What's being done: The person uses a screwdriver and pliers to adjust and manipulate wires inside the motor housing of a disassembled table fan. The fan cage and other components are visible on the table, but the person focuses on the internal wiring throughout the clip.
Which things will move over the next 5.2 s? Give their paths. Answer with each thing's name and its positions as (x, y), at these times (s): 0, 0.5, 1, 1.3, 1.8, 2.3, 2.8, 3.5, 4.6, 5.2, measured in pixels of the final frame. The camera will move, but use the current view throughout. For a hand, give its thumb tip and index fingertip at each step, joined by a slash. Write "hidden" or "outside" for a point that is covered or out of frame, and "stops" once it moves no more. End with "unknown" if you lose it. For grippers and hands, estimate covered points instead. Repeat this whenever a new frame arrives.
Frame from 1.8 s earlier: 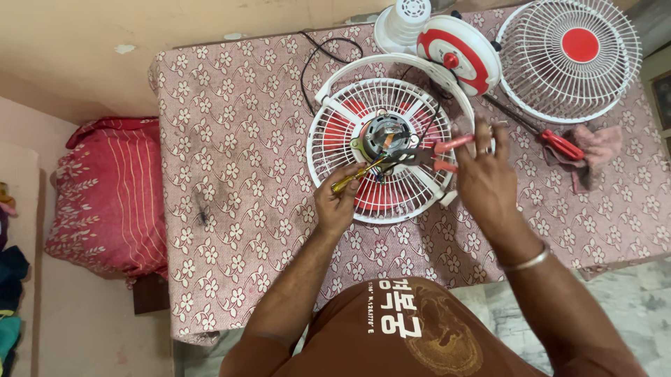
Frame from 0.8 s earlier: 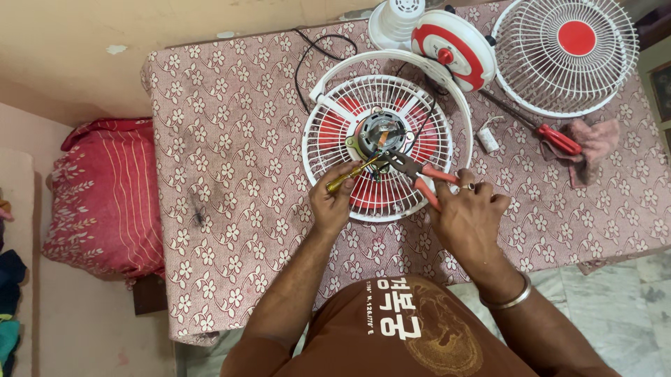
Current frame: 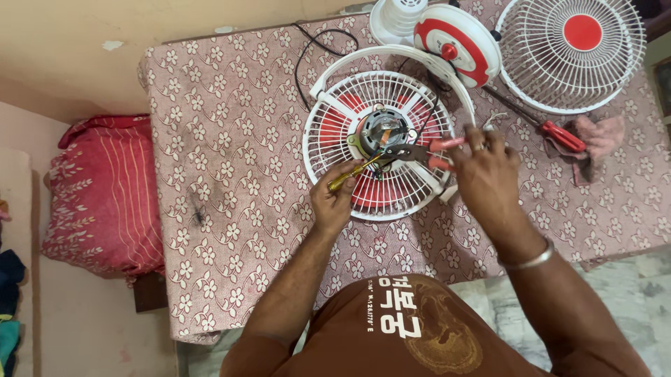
red-handled pliers: (421, 154) (426, 149) (420, 169) (422, 172) (467, 183) (467, 184) (434, 185) (413, 170) (420, 141) (417, 166)
right hand: (440, 162)/(446, 147) (456, 161)/(450, 141) (428, 212)/(426, 179) (430, 218)/(438, 186) (441, 230)/(431, 208) (442, 221)/(436, 209) (430, 230)/(429, 209) (433, 209)/(432, 186) (451, 144)/(452, 147) (437, 200)/(439, 181)

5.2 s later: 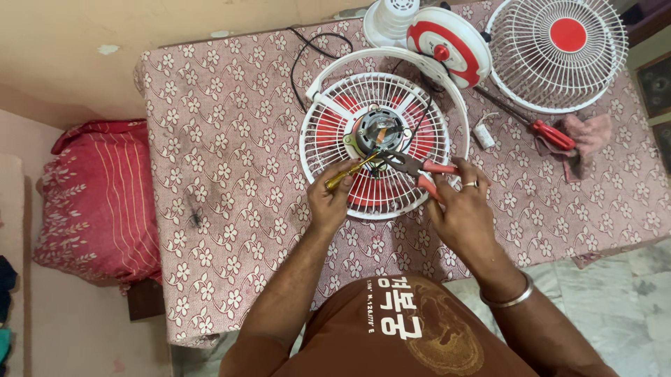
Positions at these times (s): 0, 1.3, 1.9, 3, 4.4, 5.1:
red-handled pliers: (414, 167) (417, 147) (419, 166) (416, 141) (418, 151) (423, 165)
right hand: (435, 199)/(436, 181) (431, 152)/(440, 142) (441, 192)/(444, 179) (457, 137)/(444, 142) (459, 150)/(444, 140) (441, 187)/(444, 168)

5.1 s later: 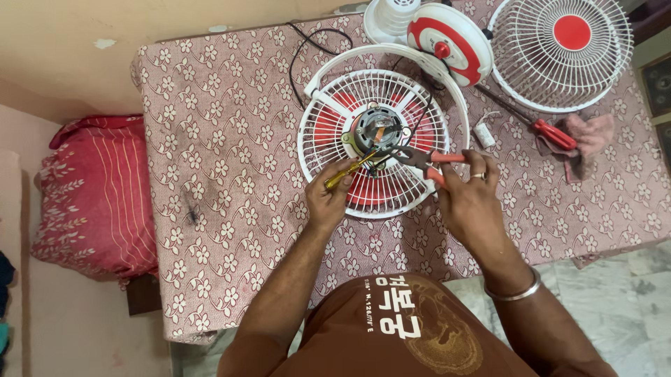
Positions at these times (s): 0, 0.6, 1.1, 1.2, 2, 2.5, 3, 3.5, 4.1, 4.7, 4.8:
red-handled pliers: (421, 160) (413, 159) (416, 137) (420, 137) (416, 166) (417, 161) (416, 150) (411, 130) (430, 151) (414, 159) (413, 160)
right hand: (440, 183)/(442, 164) (426, 175)/(434, 166) (458, 130)/(447, 124) (452, 135)/(448, 121) (437, 190)/(439, 171) (438, 187)/(441, 165) (451, 150)/(437, 137) (451, 107)/(435, 105) (450, 165)/(453, 155) (425, 178)/(437, 166) (425, 179)/(436, 167)

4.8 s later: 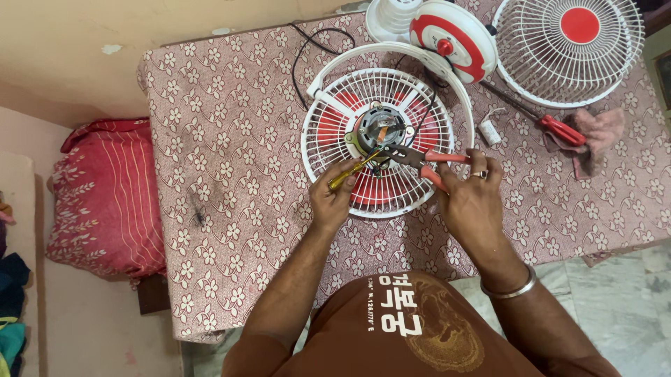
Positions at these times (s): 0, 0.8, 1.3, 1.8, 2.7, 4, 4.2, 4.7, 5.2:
red-handled pliers: (417, 159) (417, 132) (442, 129) (417, 155) (419, 149) (430, 164) (431, 164) (426, 164) (418, 156)
right hand: (429, 178)/(440, 167) (456, 114)/(447, 111) (461, 143)/(467, 126) (430, 176)/(449, 160) (436, 157)/(454, 147) (463, 194)/(464, 170) (463, 192)/(465, 168) (458, 193)/(462, 167) (451, 171)/(454, 158)

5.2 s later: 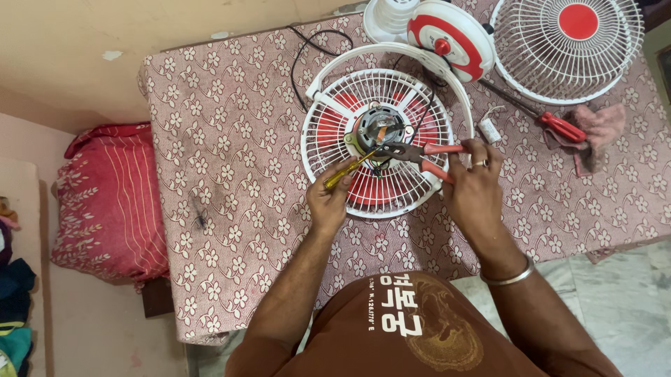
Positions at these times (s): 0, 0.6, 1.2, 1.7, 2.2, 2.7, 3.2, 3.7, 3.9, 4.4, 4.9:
red-handled pliers: (416, 155) (428, 132) (452, 158) (442, 165) (433, 165) (418, 154) (418, 140) (409, 137) (394, 139) (399, 125) (399, 124)
small yellow screwdriver: (346, 172) (346, 171) (346, 175) (358, 177) (350, 188) (358, 181) (360, 183) (358, 183) (349, 185) (312, 179) (328, 194)
left hand: (348, 174)/(348, 164) (350, 173)/(352, 163) (348, 181)/(347, 168) (362, 184)/(361, 167) (354, 194)/(351, 179) (366, 184)/(360, 164) (365, 189)/(360, 171) (364, 187)/(358, 170) (354, 189)/(349, 173) (314, 182)/(311, 180) (350, 190)/(333, 178)
right hand: (449, 169)/(452, 156) (461, 117)/(475, 108) (473, 171)/(483, 163) (466, 182)/(472, 172) (464, 185)/(466, 168) (453, 167)/(459, 151) (462, 128)/(459, 120) (458, 102)/(465, 107) (455, 121)/(412, 111) (434, 114)/(380, 116) (431, 125)/(377, 122)

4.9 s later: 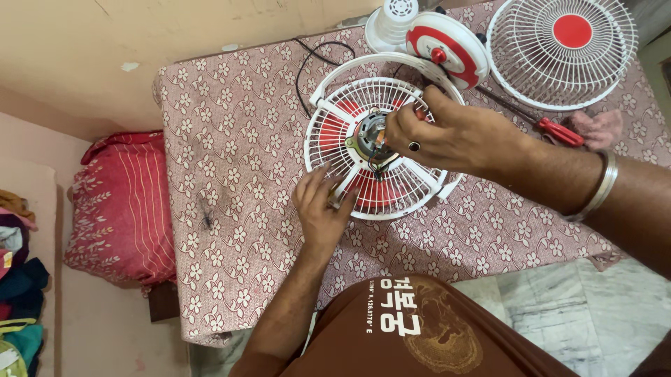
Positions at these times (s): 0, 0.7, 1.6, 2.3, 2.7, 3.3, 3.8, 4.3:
red-handled pliers: (404, 126) hidden (397, 125) (391, 117) (386, 125) (393, 128) (389, 126) (403, 115)
left hand: (356, 193)/(340, 180) (418, 137)/(430, 112) (415, 151)/(420, 127) (419, 140)/(405, 91) (416, 145)/(422, 116) (417, 144)/(420, 103) (413, 142)/(406, 101) (422, 135)/(413, 103)
right hand: (434, 128)/(382, 123) (421, 124)/(376, 132) (427, 140)/(401, 111) (374, 135)/(387, 73) (386, 147)/(364, 111) (395, 95)/(377, 63) (386, 95)/(395, 46) (372, 134)/(407, 59)

